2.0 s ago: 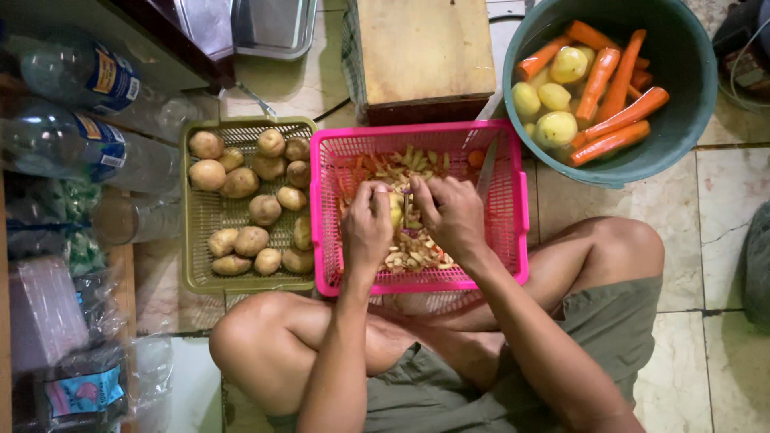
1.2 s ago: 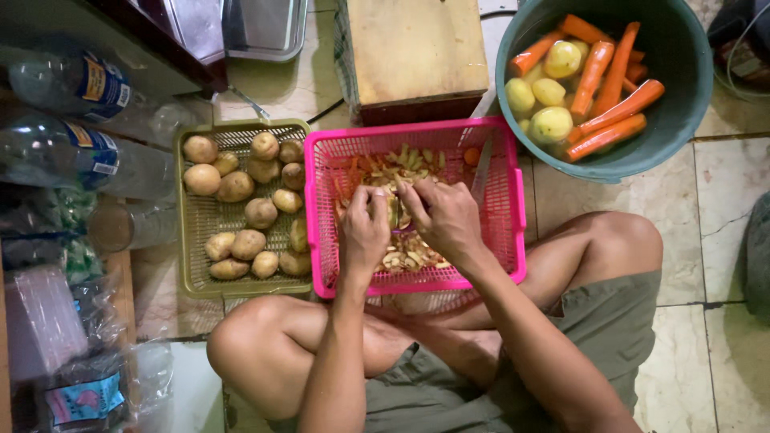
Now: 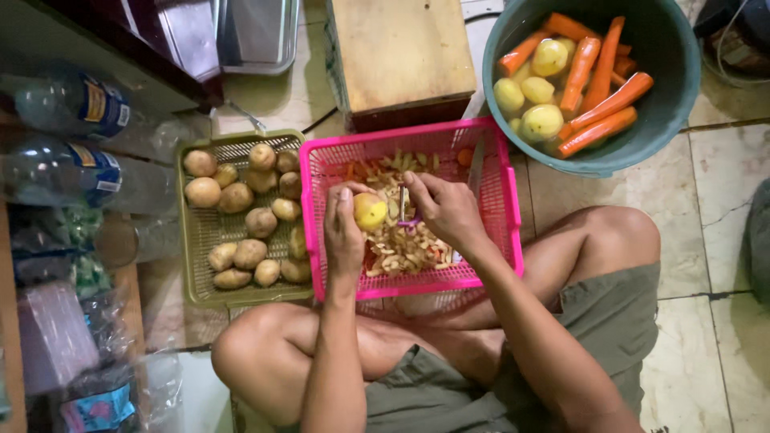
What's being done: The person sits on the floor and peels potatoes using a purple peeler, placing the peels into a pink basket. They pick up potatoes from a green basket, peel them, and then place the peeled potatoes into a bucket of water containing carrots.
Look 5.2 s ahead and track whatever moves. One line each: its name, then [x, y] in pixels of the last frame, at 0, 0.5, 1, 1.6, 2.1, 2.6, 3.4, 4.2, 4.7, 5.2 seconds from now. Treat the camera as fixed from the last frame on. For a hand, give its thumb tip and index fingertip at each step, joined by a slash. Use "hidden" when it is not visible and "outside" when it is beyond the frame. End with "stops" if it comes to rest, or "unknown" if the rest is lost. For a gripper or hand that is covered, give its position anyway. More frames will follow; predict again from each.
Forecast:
purple peeler: [408, 216] [406, 214] [386, 207] [367, 216] [375, 217] [381, 211] [392, 201] [393, 205] [404, 205] [407, 201]
peeled yellow potato: [368, 212] [358, 201] [364, 199] [342, 204] [344, 199] [350, 201] [362, 201] [369, 203] [371, 204] [376, 205]
left hand: [347, 192]/[365, 189] [335, 178]/[353, 180] [373, 183]/[374, 185] [334, 194]/[337, 188] [319, 183]/[338, 185] [334, 186]/[338, 189] [342, 182]/[357, 185] [362, 187]/[361, 185] [366, 191]/[375, 182] [374, 191]/[378, 177]
right hand: [403, 178]/[415, 203] [400, 182]/[407, 208] [385, 176]/[394, 198] [376, 205]/[374, 243] [380, 197]/[373, 223] [369, 182]/[386, 199] [389, 173]/[408, 188] [391, 172]/[408, 190] [401, 170]/[420, 190] [408, 164]/[415, 190]

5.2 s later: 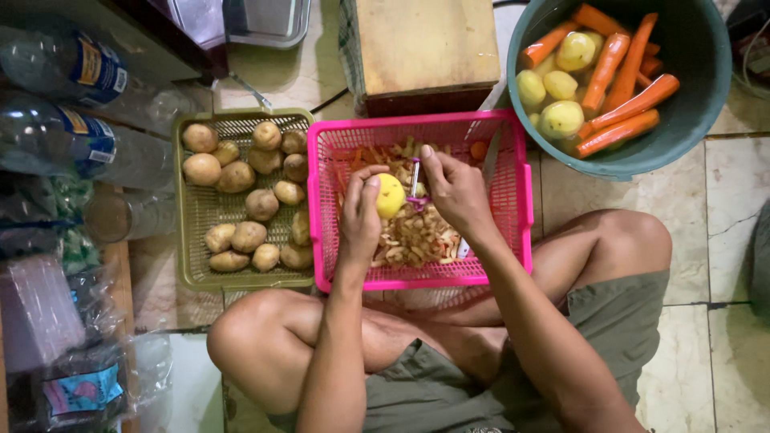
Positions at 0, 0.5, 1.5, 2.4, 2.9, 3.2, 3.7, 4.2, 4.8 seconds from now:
purple peeler: [417, 192] [387, 206] [378, 214] [390, 201] [398, 193] [413, 188] [413, 193] [413, 195] [380, 212]
peeled yellow potato: [386, 195] [362, 193] [355, 191] [374, 195] [376, 194] [384, 194] [378, 194] [371, 191] [359, 197]
left hand: [385, 180]/[390, 166] [370, 178]/[365, 171] [335, 167]/[349, 168] [368, 173]/[372, 182] [376, 179]/[375, 180] [384, 180]/[384, 172] [385, 178]/[383, 176] [343, 168]/[375, 166] [358, 174]/[353, 174]
right hand: [421, 153]/[427, 181] [391, 180]/[387, 213] [385, 182]/[396, 204] [384, 165]/[405, 178] [393, 167]/[409, 181] [415, 158]/[432, 179] [412, 160]/[432, 182] [413, 162]/[415, 190] [388, 187]/[386, 217]

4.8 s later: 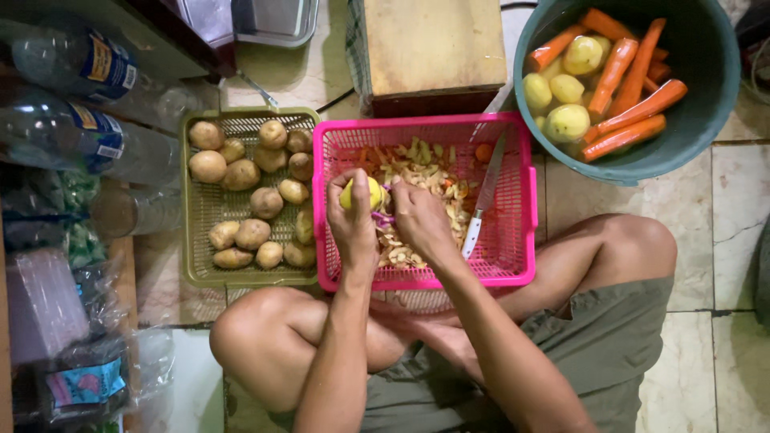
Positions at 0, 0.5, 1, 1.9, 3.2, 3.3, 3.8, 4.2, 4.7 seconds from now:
purple peeler: [384, 210] [376, 219] [380, 212] [426, 178] [407, 189] [407, 186] [403, 205] [403, 216] [440, 178]
peeled yellow potato: [363, 195] [357, 187] [355, 184] [357, 192] [382, 189] [383, 192] [374, 194] [363, 186] [378, 194]
left hand: [363, 172]/[358, 172] [347, 169]/[343, 162] [367, 166]/[350, 156] [350, 169]/[355, 174] [384, 175]/[378, 170] [391, 180]/[385, 175] [376, 180]/[370, 171] [335, 165]/[358, 160] [384, 174]/[380, 176]
right hand: [392, 185]/[389, 216] [380, 199]/[377, 223] [382, 193]/[378, 220] [380, 162]/[394, 179] [405, 157]/[418, 179] [407, 156]/[418, 180] [401, 189]/[403, 216] [409, 198]/[402, 216] [403, 164]/[418, 181]

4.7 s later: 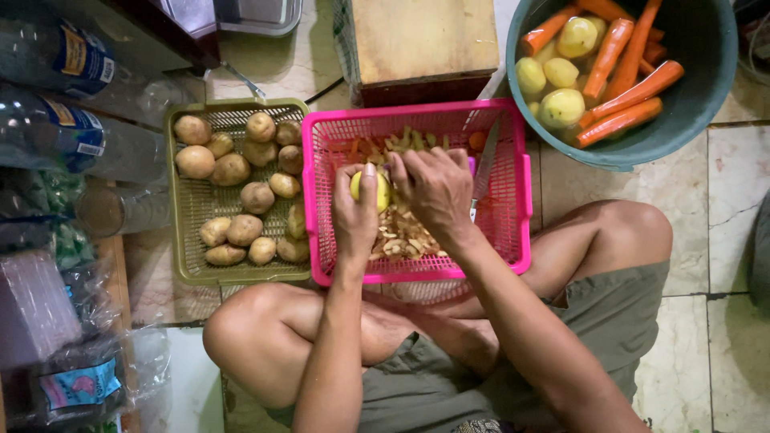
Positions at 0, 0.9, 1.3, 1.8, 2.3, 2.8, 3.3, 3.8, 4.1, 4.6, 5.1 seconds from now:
purple peeler: [433, 172] [407, 196] [407, 210] [382, 221] [385, 193] [388, 212] [399, 195] [420, 175] [413, 174] [430, 159] [421, 166]
peeled yellow potato: [371, 190] [376, 194] [352, 183] [347, 180] [352, 173] [350, 180] [358, 181] [362, 188] [363, 187] [380, 200] [366, 190]
left hand: [377, 169]/[372, 171] [388, 181]/[382, 174] [332, 164]/[349, 157] [350, 165]/[345, 156] [342, 160]/[343, 150] [328, 158]/[336, 163] [346, 160]/[346, 158] [340, 159]/[359, 170] [345, 158]/[361, 177] [371, 171]/[378, 182] [355, 168]/[364, 177]
right hand: [395, 158]/[411, 176] [398, 160]/[412, 186] [404, 176]/[402, 213] [377, 200]/[378, 233] [387, 172]/[382, 210] [395, 179]/[401, 199] [394, 166]/[413, 184] [379, 165]/[400, 182] [371, 171]/[393, 185] [387, 155]/[406, 170] [374, 170]/[395, 180]

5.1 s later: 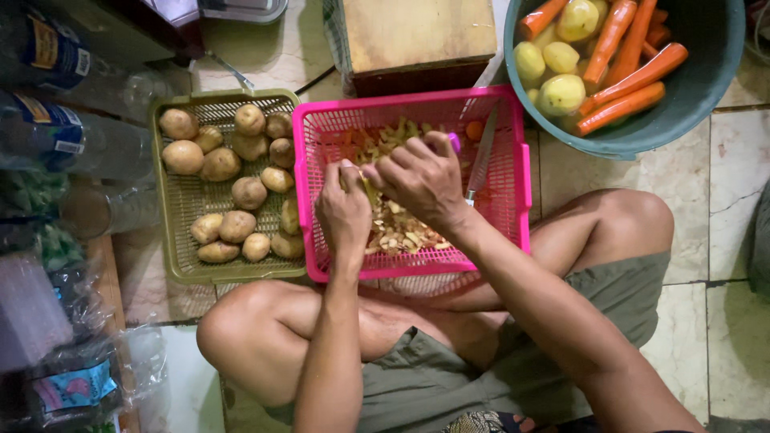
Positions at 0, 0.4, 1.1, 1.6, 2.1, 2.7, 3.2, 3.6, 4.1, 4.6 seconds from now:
purple peeler: [419, 159] [382, 189] [385, 183] [402, 193] [418, 202] [418, 202] [418, 202] [418, 202] [418, 202] [426, 195]
peeled yellow potato: [362, 184] [362, 183] [365, 183] [366, 182] [441, 170] [556, 35] stops
oval brown potato: [219, 165] [219, 165] [219, 165] [219, 165] [219, 165] [219, 165] [219, 165] [223, 167] [297, 185] [364, 177]
left hand: [349, 163]/[360, 171] [347, 157]/[362, 170] [350, 162]/[364, 169] [351, 162]/[364, 164] [397, 173]/[389, 133] [407, 173]/[404, 174] [221, 218]/[219, 215] [212, 225]/[210, 221] [282, 171]/[294, 165] [352, 155]/[364, 149]
right hand: [370, 164]/[391, 174] [382, 161]/[394, 174] [380, 153]/[399, 174] [406, 161]/[423, 179] [423, 186]/[444, 142] [491, 113]/[482, 105] [244, 209]/[238, 200] [238, 192]/[230, 150] [358, 187]/[347, 160] [439, 214]/[432, 186]

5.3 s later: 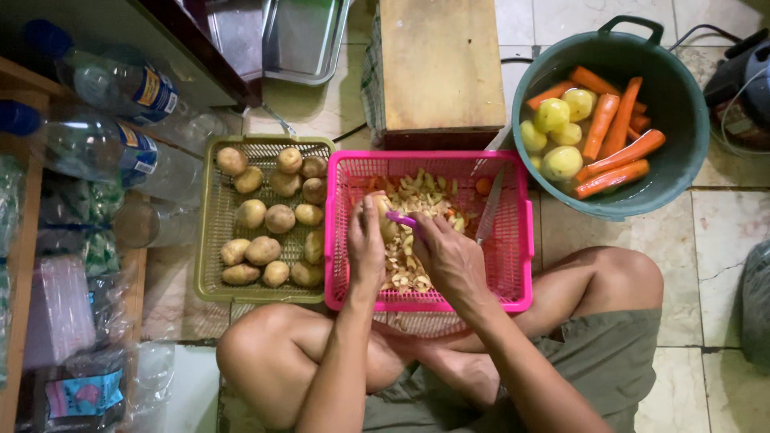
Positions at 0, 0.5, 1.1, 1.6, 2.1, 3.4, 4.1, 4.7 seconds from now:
purple peeler: [405, 221] [413, 223] [385, 252] [405, 233] [398, 225] hidden [412, 208] [395, 212]
oval brown potato: [380, 216] [370, 218] [360, 217] [367, 217] [374, 213] [373, 215] [383, 211] [383, 215]
left hand: [369, 199]/[381, 192] [338, 197]/[363, 193] [342, 193]/[347, 191] [348, 192]/[349, 201] [363, 194]/[365, 198] [359, 201]/[363, 195] [370, 201]/[381, 180] [369, 199]/[383, 198]
right hand: [413, 238]/[406, 218] [418, 240]/[413, 219] [396, 263]/[389, 243] [407, 233]/[404, 220] [400, 217]/[401, 213] [397, 197]/[413, 213] [408, 191]/[425, 207] [404, 199]/[420, 214]

